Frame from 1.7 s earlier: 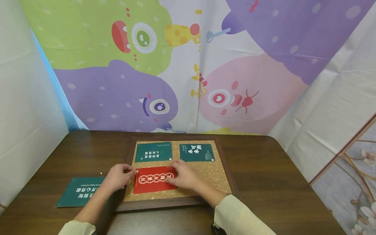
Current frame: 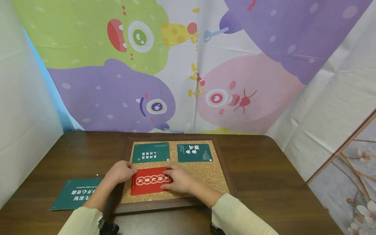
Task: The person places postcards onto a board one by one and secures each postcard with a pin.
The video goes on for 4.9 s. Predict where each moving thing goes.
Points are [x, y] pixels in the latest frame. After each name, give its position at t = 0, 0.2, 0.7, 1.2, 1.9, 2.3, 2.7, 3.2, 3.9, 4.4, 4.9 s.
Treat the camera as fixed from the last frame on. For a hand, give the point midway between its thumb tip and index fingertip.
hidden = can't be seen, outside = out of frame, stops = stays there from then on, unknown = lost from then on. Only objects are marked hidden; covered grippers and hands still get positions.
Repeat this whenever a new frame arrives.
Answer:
left hand: [135, 171] [135, 170] [134, 171] [133, 170] [133, 169] [133, 169] [133, 168] [133, 168] [129, 169] [124, 169] [116, 169]
right hand: [162, 177] [162, 177] [162, 177] [161, 177] [161, 177] [161, 178] [162, 177] [173, 168] [203, 156] [216, 156] [217, 158]

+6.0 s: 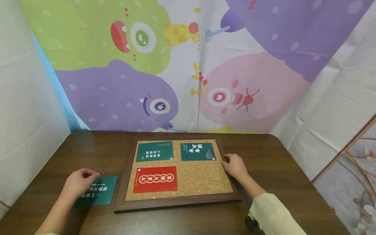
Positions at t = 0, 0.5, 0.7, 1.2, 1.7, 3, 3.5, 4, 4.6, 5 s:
green postcard with two lines of white text: [89, 191] [89, 191] [89, 191] [88, 191] [88, 191] [87, 185] [95, 178] [108, 177] [122, 176] [126, 175]
left hand: [100, 171] [90, 173] [86, 174] [82, 177] [82, 178] [75, 171] [81, 166] [93, 164] [105, 163] [109, 162]

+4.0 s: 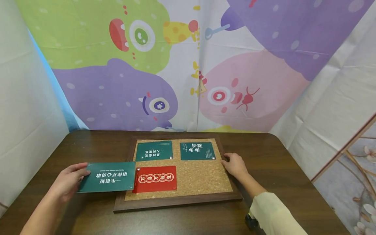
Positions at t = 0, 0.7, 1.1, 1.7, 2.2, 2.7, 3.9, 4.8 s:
green postcard with two lines of white text: [107, 177] [121, 176] [126, 175] [133, 174] [139, 174] [147, 173] [165, 173] [177, 172]
left hand: [92, 164] [104, 162] [108, 162] [115, 161] [122, 161] [129, 161] [146, 161] [158, 161]

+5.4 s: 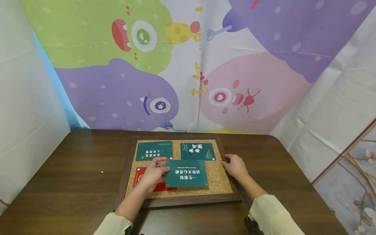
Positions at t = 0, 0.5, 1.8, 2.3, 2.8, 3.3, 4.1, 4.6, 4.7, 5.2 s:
green postcard with two lines of white text: [186, 173] [191, 174] [200, 175] stops
left hand: [167, 161] [172, 161] [182, 163] [183, 164] [183, 165] [183, 165] [183, 164] [183, 163] [181, 163] [173, 161]

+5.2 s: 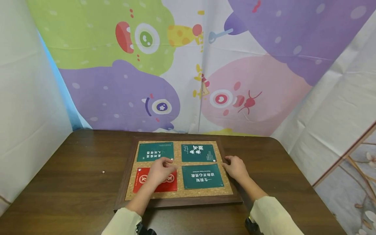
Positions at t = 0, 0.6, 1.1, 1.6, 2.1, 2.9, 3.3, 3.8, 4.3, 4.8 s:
left hand: [174, 162] [161, 163] [153, 164] [141, 164] [131, 166] [113, 166] [106, 166] [104, 168] stops

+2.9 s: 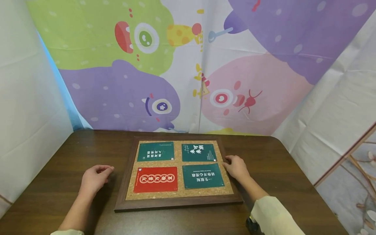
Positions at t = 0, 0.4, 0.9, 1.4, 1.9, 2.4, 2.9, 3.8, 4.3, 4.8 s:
small silver pin: hidden hidden [104, 172] [104, 172] [104, 172] [105, 171] [108, 170] [117, 168] [126, 168] [133, 167]
left hand: [114, 166] [106, 166] [105, 167] [105, 169] [106, 169] [106, 169] [108, 168] [118, 167] [125, 166] [134, 165]

